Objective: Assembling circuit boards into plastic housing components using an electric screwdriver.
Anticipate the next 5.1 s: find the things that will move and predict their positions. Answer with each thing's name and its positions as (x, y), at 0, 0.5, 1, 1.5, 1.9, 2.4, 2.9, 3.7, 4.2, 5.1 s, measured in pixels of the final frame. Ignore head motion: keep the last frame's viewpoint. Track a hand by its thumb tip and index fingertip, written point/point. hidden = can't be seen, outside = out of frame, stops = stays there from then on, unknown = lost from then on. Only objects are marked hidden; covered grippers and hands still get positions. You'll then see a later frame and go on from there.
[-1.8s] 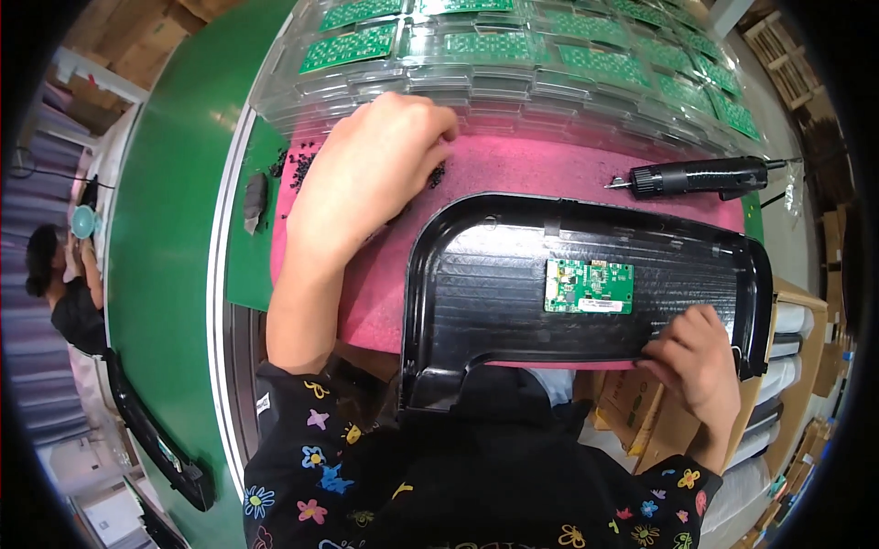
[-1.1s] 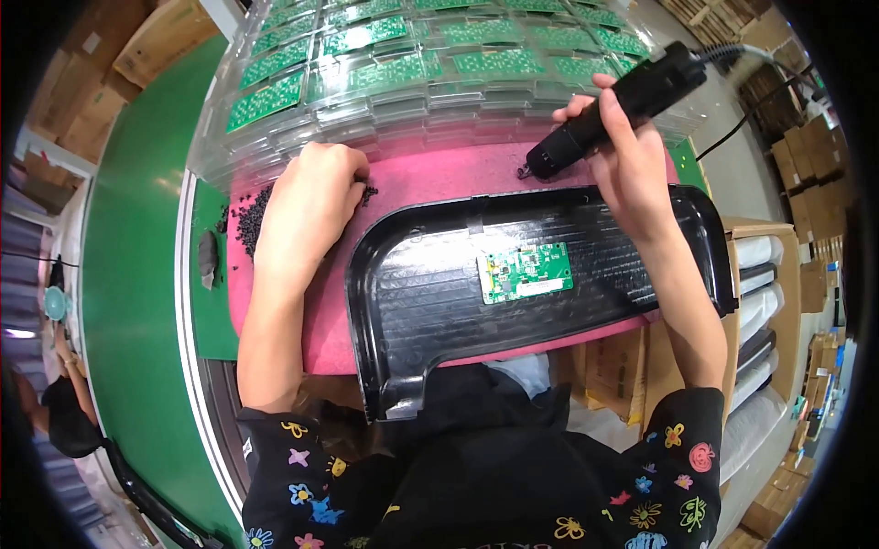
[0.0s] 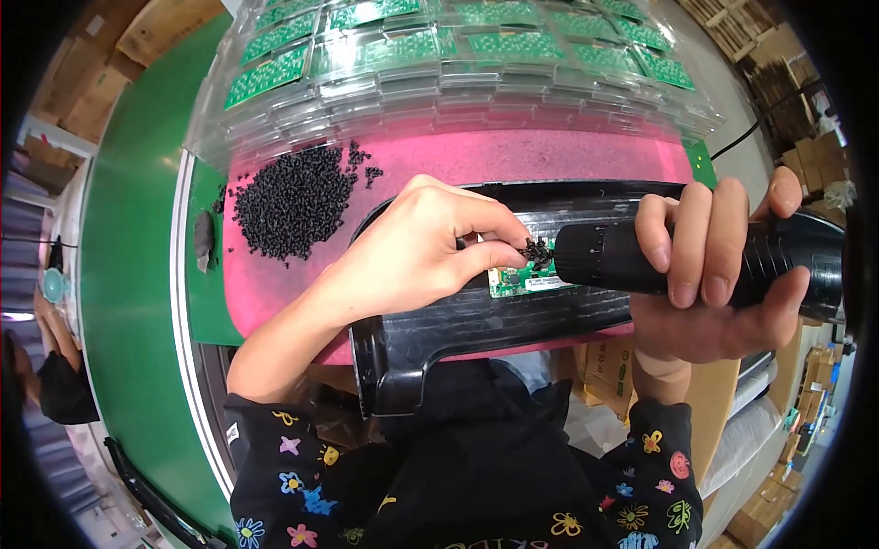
black electric screwdriver: (700, 258) (698, 247) (719, 228) (711, 210) (705, 194) (689, 292) (677, 271) (655, 187) (682, 256) (708, 307)
few small black screws: (530, 251) (530, 257) hidden hidden hidden (528, 268) (511, 249) (516, 247) (519, 246) (532, 240)
left hand: (513, 262)/(515, 243) (512, 260)/(523, 237) (506, 260)/(504, 243) (488, 287)/(494, 270) (493, 286)/(497, 269) (511, 274)/(520, 257) (500, 255)/(498, 245) (482, 204)/(474, 194) (497, 258)/(499, 240) (508, 246)/(511, 233)
right hand: (804, 278)/(779, 179) (785, 249)/(742, 151) (727, 217)/(709, 156) (690, 194)/(679, 149) (675, 181)/(652, 135) (787, 362)/(787, 248) (765, 351)/(755, 220) (561, 211)/(553, 145) (769, 307)/(740, 190) (772, 373)/(781, 257)

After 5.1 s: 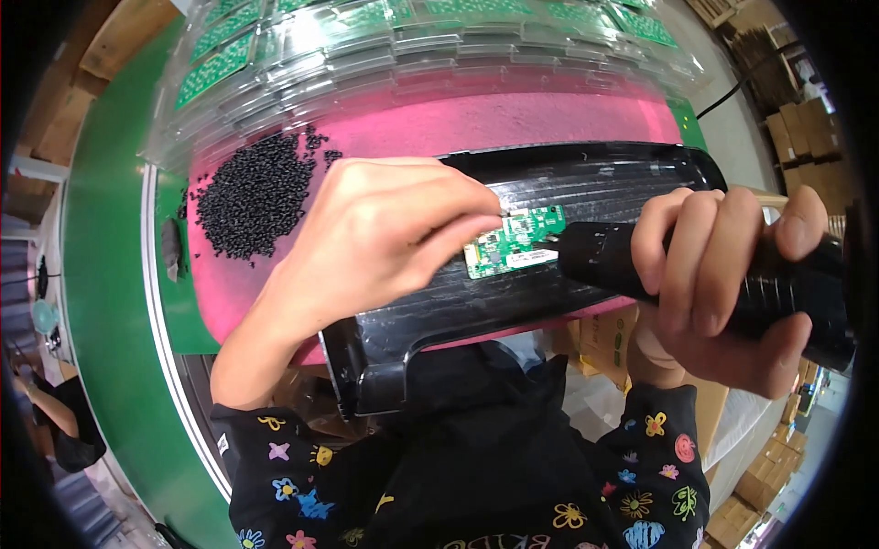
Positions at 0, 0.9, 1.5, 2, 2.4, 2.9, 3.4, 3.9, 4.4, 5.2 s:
black electric screwdriver: (707, 279) (706, 216) (687, 264) (663, 247) (660, 259) (640, 126) (627, 95) stops
few small black screws: (504, 214) (496, 209) (506, 241) hidden hidden hidden hidden hidden hidden hidden
left hand: (478, 223)/(480, 209) (481, 209)/(471, 197) (487, 249)/(485, 226) (469, 218)/(472, 199) (461, 212)/(478, 190) (431, 182)/(429, 155) (407, 196)/(400, 177) (92, 334)/(81, 330) (127, 251)/(110, 243) (99, 353)/(51, 289)
right hand: (787, 361)/(794, 224) (691, 221)/(665, 154) (799, 363)/(806, 238) (656, 311)/(623, 194) (540, 388)/(548, 266) (670, 84)/(642, 76) (811, 220)/(815, 204) (730, 262)/(741, 250) (717, 262)/(729, 236) (795, 287)/(801, 275)

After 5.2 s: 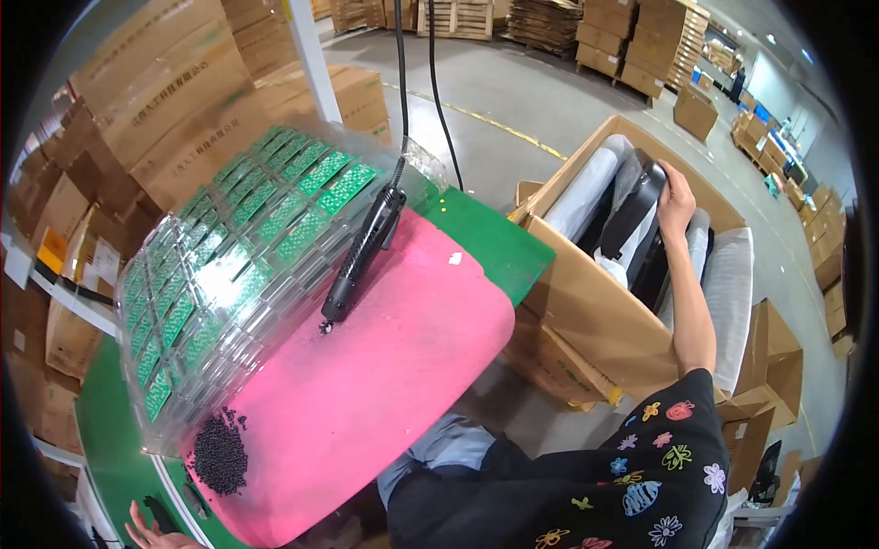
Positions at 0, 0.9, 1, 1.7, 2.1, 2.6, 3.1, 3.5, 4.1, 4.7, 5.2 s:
black electric screwdriver: (363, 254) (363, 254) (363, 254) (363, 254) (363, 254) (363, 254) (363, 254) (363, 254) (363, 254) (363, 254) (319, 260)
black plastic housing: (635, 217) (525, 298) (490, 316) (400, 379) (358, 402) (367, 409) stops
green circuit board: hidden (246, 208) (246, 208) (246, 208) (246, 210) (191, 379) (291, 392) (348, 416) (351, 416) (360, 407) (360, 407)
left hand: outside/(123, 523) (283, 404)/(285, 393) (279, 396)/(284, 387) (291, 408)/(291, 388) (269, 406)/(261, 398) (256, 405)/(205, 360) (300, 436)/(274, 390) (334, 457)/(312, 417) (330, 459)/(310, 418) (233, 410)/(226, 402) (239, 417)/(233, 414)
right hand: (666, 176)/(661, 162) (481, 269)/(457, 256) (408, 336)/(379, 332) (282, 196)/(244, 192) (276, 197)/(238, 191) (213, 354)/(191, 269) (336, 383)/(307, 318) (396, 402)/(358, 372) (391, 404)/(354, 376) (406, 223)/(387, 190) (310, 235)/(326, 200)

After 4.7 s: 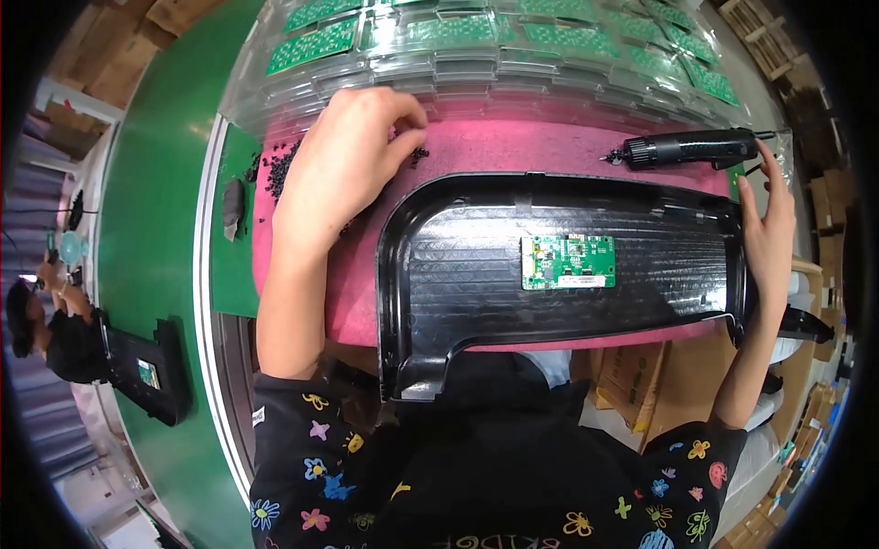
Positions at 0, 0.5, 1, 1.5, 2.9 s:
black electric screwdriver: (689, 148) (699, 118) (751, 260) (731, 280) (755, 243)
few small black screws: hidden (421, 151) (555, 217) (560, 226) hidden
left hand: (419, 135)/(414, 118) (406, 147)/(399, 137) (537, 220)/(541, 200) (540, 232)/(545, 210) (544, 260)/(544, 245)
right hand: (743, 174)/(754, 137) (718, 96)/(728, 84) unknown

